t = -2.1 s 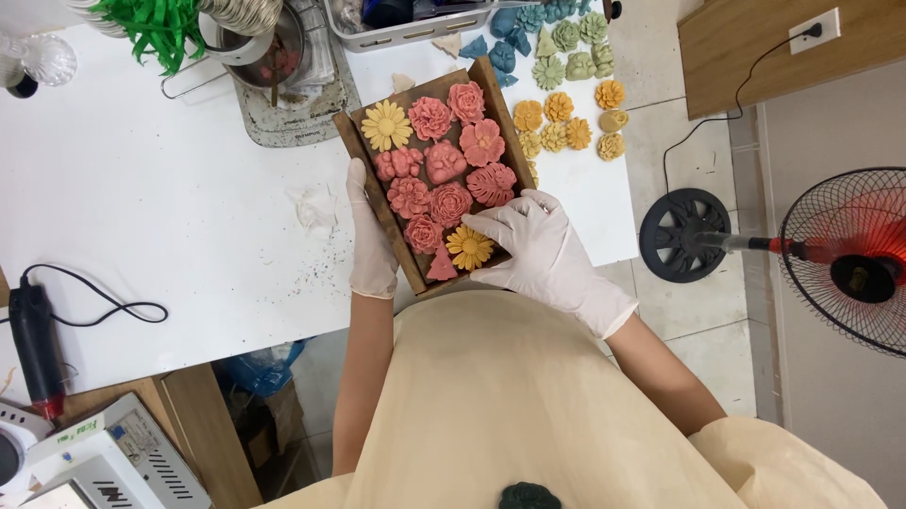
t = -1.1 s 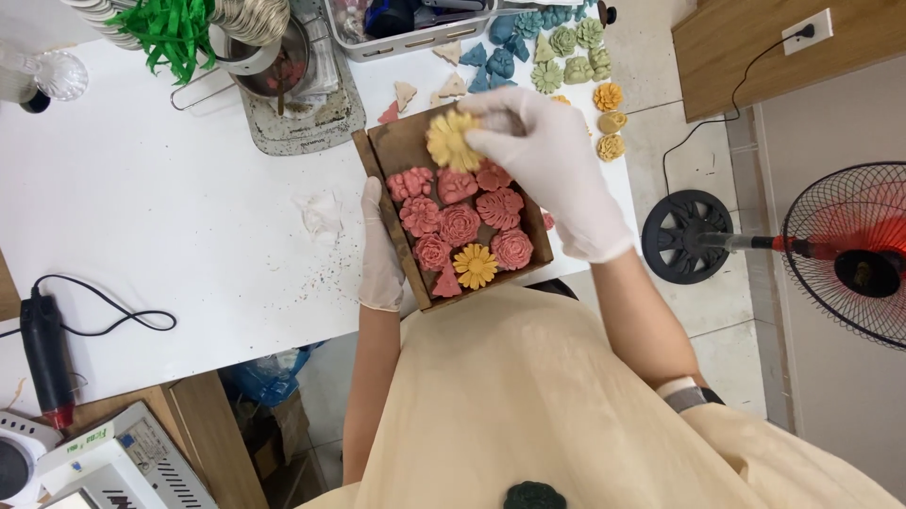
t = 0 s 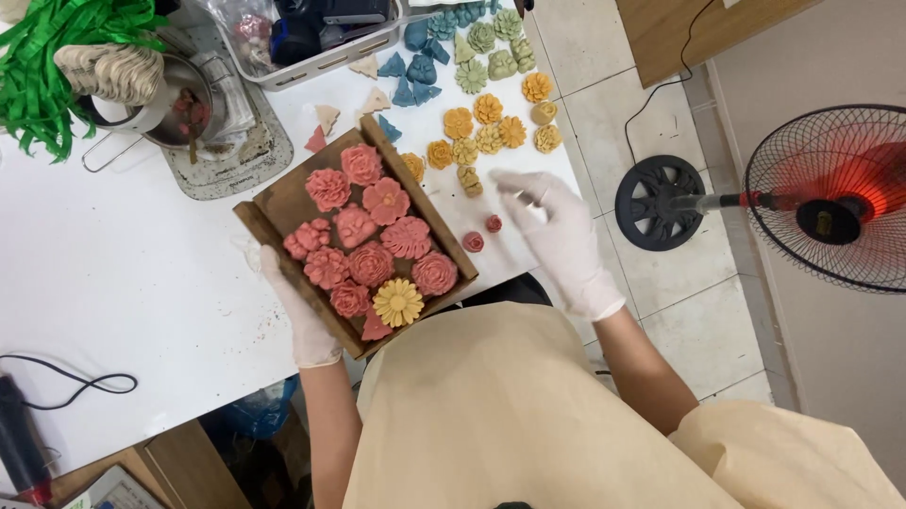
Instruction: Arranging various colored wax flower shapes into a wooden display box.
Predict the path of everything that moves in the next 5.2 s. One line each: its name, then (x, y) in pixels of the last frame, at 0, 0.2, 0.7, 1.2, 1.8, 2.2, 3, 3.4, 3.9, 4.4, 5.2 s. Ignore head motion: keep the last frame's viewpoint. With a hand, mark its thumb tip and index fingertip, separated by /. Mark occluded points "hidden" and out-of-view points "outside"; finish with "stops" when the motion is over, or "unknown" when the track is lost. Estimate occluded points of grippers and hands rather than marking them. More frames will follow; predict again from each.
wooden display box: (357, 238) (347, 267) (367, 311) (353, 287) (354, 202) (328, 176) (283, 214) (272, 293) (289, 331) (308, 310) (354, 291)
blue wax tree shape: hidden hidden hidden (427, 78) (432, 269) (364, 309) (358, 344) stops
left hand: (261, 253)/(300, 219) (253, 290)/(288, 256) (278, 357)/(308, 313) (266, 332)/(300, 289) (264, 236)/(297, 194) (259, 250)/(281, 200) (207, 297)/(223, 240) (186, 367)/(202, 316) (208, 401)/(227, 348) (223, 369)/(243, 317) (262, 335)/(298, 289)
right hand: (507, 204)/(496, 177) (558, 138)/(556, 122) (415, 60)/(405, 35) (456, 69)/(441, 60) (484, 260)/(465, 215) (408, 298)/(407, 250) (454, 255)/(455, 221) (419, 122)/(410, 97) (419, 125)/(414, 114) (551, 93)/(555, 70) (476, 71)/(470, 69)

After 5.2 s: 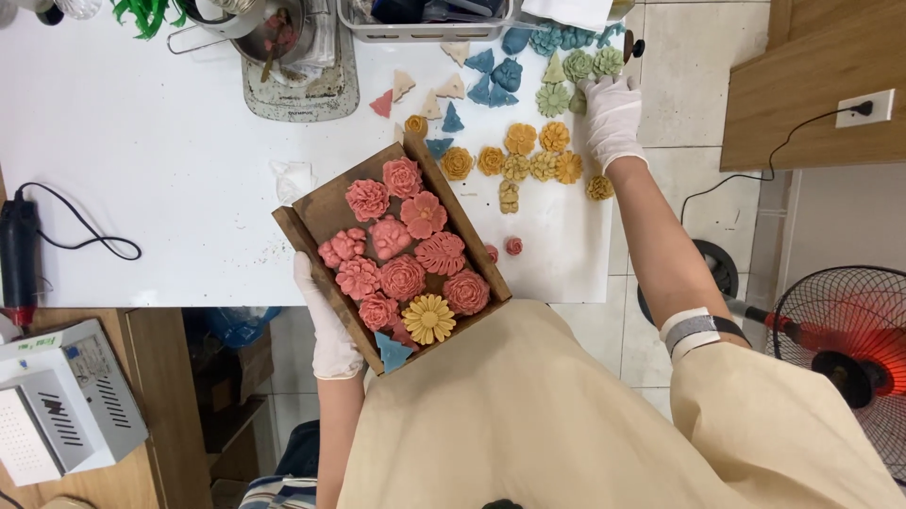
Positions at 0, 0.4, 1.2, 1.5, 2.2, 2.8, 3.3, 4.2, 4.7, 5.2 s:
wooden display box: (392, 254) (398, 239) (414, 205) (430, 206) (388, 222) (368, 231) (388, 229) (456, 247) (462, 247) (445, 242)
green wax daisy: (552, 99) (549, 90) (489, 243) (459, 288) (453, 303) stops
pale yellow ruffled wax flower: (599, 187) (599, 187) (599, 187) (599, 187) (599, 187) (599, 187) (599, 187) (486, 168) (417, 190) (408, 189)
left hand: (296, 257)/(342, 229) (306, 239)/(350, 215) (329, 203)/(375, 180) (343, 195)/(385, 175) (295, 218)/(339, 190) (282, 238)/(314, 206) (302, 229)/(340, 201) (378, 207)/(430, 203) (384, 206)/(436, 203) (369, 205)/(414, 195)
right hand: (587, 101)/(582, 96) (542, 104)/(569, 83) (513, 232)/(505, 216) (466, 272)/(460, 254) (526, 226)/(519, 211) (630, 203)/(625, 197) (607, 199)/(659, 176) (487, 195)/(482, 132) (448, 203)/(407, 165) (410, 204)/(392, 169)

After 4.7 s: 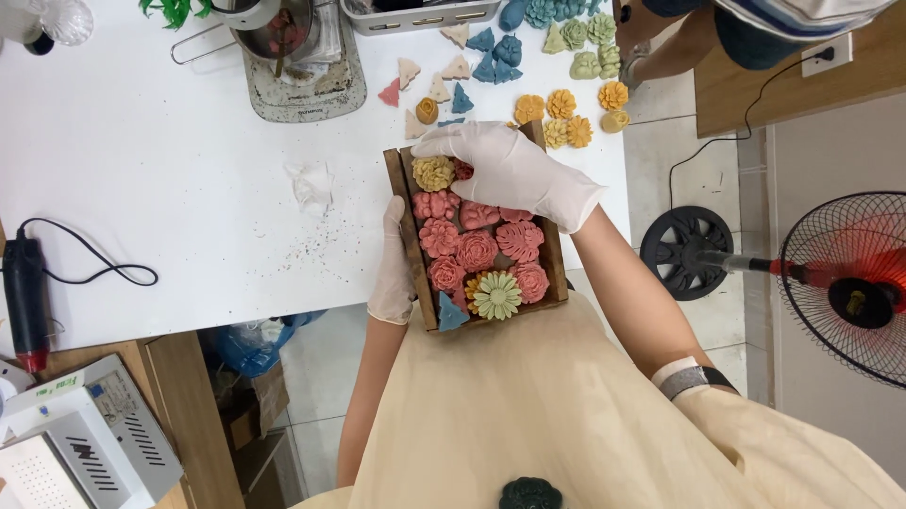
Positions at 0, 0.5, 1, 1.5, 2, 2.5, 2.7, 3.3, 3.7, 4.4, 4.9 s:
wooden display box: (476, 229) (456, 229) (401, 235) (401, 232) (412, 233) (393, 228) (392, 228) (404, 236) (432, 221) (472, 217) (436, 215)
pale yellow ruffled wax flower: (433, 171) (418, 173) (381, 183) (346, 192) (468, 102) (586, 171) stops
orange wax rose: (478, 135) (478, 135) (478, 135) (478, 135) (478, 135) (478, 135) (478, 135) (466, 142) (487, 71) (429, 155) (418, 138)
left hand: (394, 198)/(443, 190) (378, 200)/(418, 186) (321, 229)/(349, 216) (318, 229)/(346, 220) (330, 225)/(363, 204) (305, 231)/(347, 205) (306, 232)/(342, 207) (316, 237)/(353, 216) (348, 207)/(390, 189) (391, 188)/(437, 172) (358, 197)/(392, 180)
right hand: (461, 182)/(417, 149) (423, 190)/(400, 157) (356, 197)/(352, 182) (350, 202)/(346, 181) (464, 125)/(468, 74) (572, 174)/(587, 161) (575, 163)/(591, 145) (467, 159)/(467, 122) (477, 101)/(498, 46) (433, 153)/(423, 136) (610, 189)/(623, 145)

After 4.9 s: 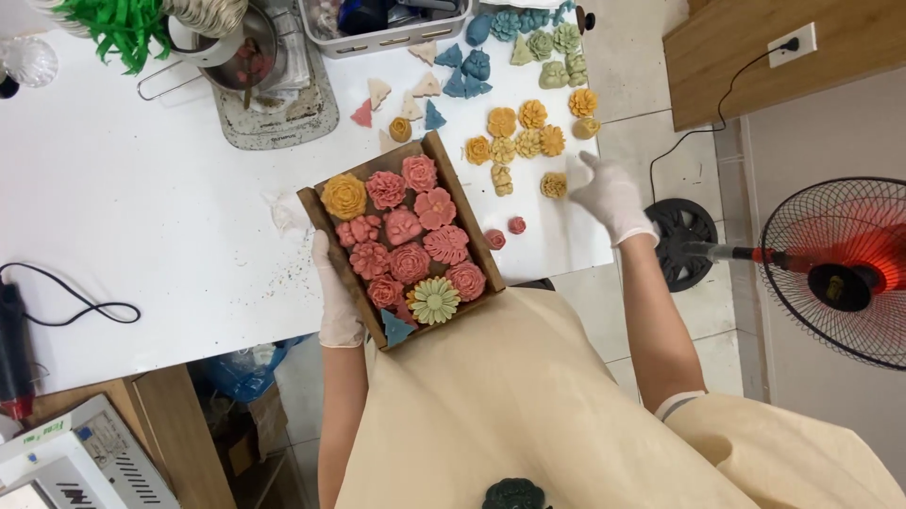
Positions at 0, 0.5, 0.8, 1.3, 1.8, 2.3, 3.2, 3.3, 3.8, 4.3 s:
wooden display box: (401, 240) (391, 238) (395, 235) (398, 233) (403, 238) (368, 253) (387, 247) (391, 243) (385, 233) (380, 232)
pale yellow ruffled wax flower: (553, 185) (559, 172) (459, 224) (429, 219) (425, 212) (380, 211) stops
orange flat-petalled wax blossom: (501, 122) (501, 122) (501, 122) (501, 122) (501, 122) (501, 122) (483, 85) (467, 112) (427, 250) (404, 234)
left hand: (318, 233)/(353, 210) (304, 236)/(346, 209) (310, 228)/(352, 205) (310, 223)/(356, 204) (316, 227)/(367, 204) (281, 259)/(320, 231) (299, 254)/(340, 225) (301, 245)/(346, 217) (300, 232)/(348, 206) (293, 232)/(333, 207)
right hand: (574, 196)/(582, 152) (549, 185)/(563, 158) (475, 237)/(455, 191) (448, 244)/(421, 201) (452, 229)/(427, 183) (505, 134)/(509, 101) (481, 95)/(492, 57) (470, 135)/(457, 82) (457, 270)/(430, 216) (452, 266)/(439, 201)

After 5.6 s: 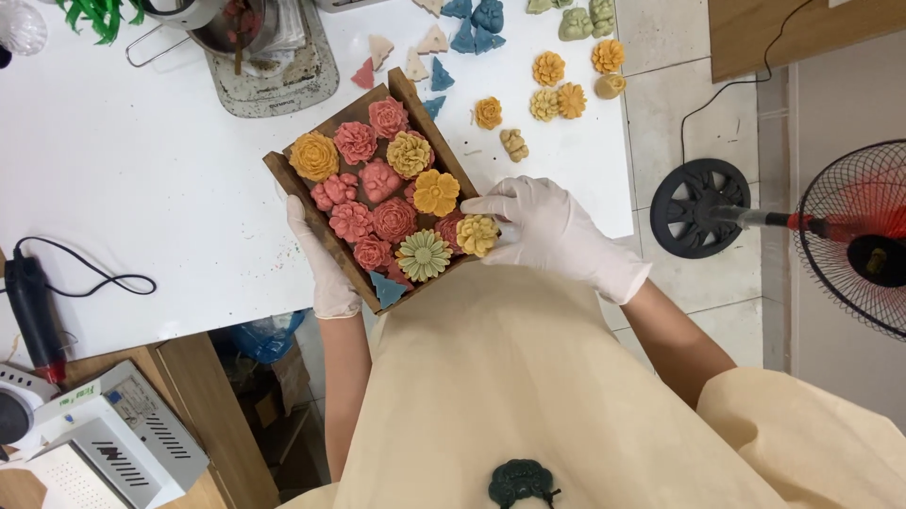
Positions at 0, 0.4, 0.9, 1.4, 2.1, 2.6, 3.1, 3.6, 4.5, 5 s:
wooden display box: (379, 195) (386, 192) (378, 202) (404, 202) (430, 203) (441, 201) (421, 218) (395, 204) (413, 203) (405, 204)
pale yellow layered wax flower: (477, 233) (468, 236) (479, 260) stops
pale yellow layered wax flower: (545, 105) (545, 105) (545, 105) (527, 94) (438, 200) (392, 234) (365, 233) stops
orange wax daisy: (571, 100) (571, 100) (571, 100) (571, 100) (571, 100) (571, 100) (565, 103) (562, 105) (430, 224) (420, 250)
left hand: (288, 200)/(322, 170) (291, 200)/(323, 168) (285, 210)/(322, 183) (307, 201)/(357, 174) (338, 191)/(387, 165) (350, 193)/(402, 183) (326, 206)/(370, 178) (296, 213)/(340, 184) (318, 198)/(372, 176) (310, 201)/(364, 174)
right hand: (490, 264)/(471, 210) (478, 266)/(466, 205) (574, 121)/(569, 82) (538, 99)/(531, 94) (448, 224)/(413, 176) (414, 252)/(365, 214) (446, 163)/(422, 107) (579, 110)/(565, 86) (444, 252)/(416, 195) (436, 276)/(405, 217)

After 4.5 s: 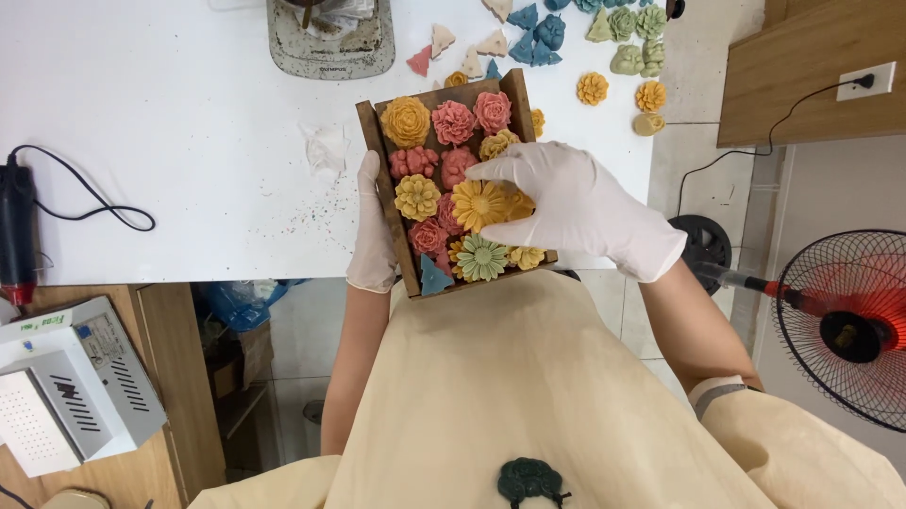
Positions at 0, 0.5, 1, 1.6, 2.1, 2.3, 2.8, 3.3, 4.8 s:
wooden display box: (456, 184) (449, 182) (452, 183) (457, 184) (461, 182) (459, 183) (435, 183) (446, 181) (458, 175)
orange wax daisy: (478, 204) (458, 228) (490, 187) (467, 206) (473, 206) (475, 211) (469, 198) stops
orange wax dahlia: (650, 96) (650, 96) (650, 96) (650, 96) (650, 96) (650, 96) (650, 96) (660, 99) (567, 128)
left hand: (368, 155)/(420, 148) (361, 155)/(415, 144) (363, 155)/(414, 142) (369, 155)/(420, 148) (372, 154)/(419, 145) (374, 154)/(423, 143) (346, 160)/(383, 146) (344, 157)/(386, 149) (370, 146)/(414, 135)
right hand: (488, 233)/(474, 172) (471, 256)/(456, 191) (502, 215)/(492, 145) (484, 230)/(458, 176) (490, 229)/(460, 182) (484, 225)/(458, 184) (647, 136)/(702, 92) (626, 114)/(665, 94) (555, 169)/(576, 120)

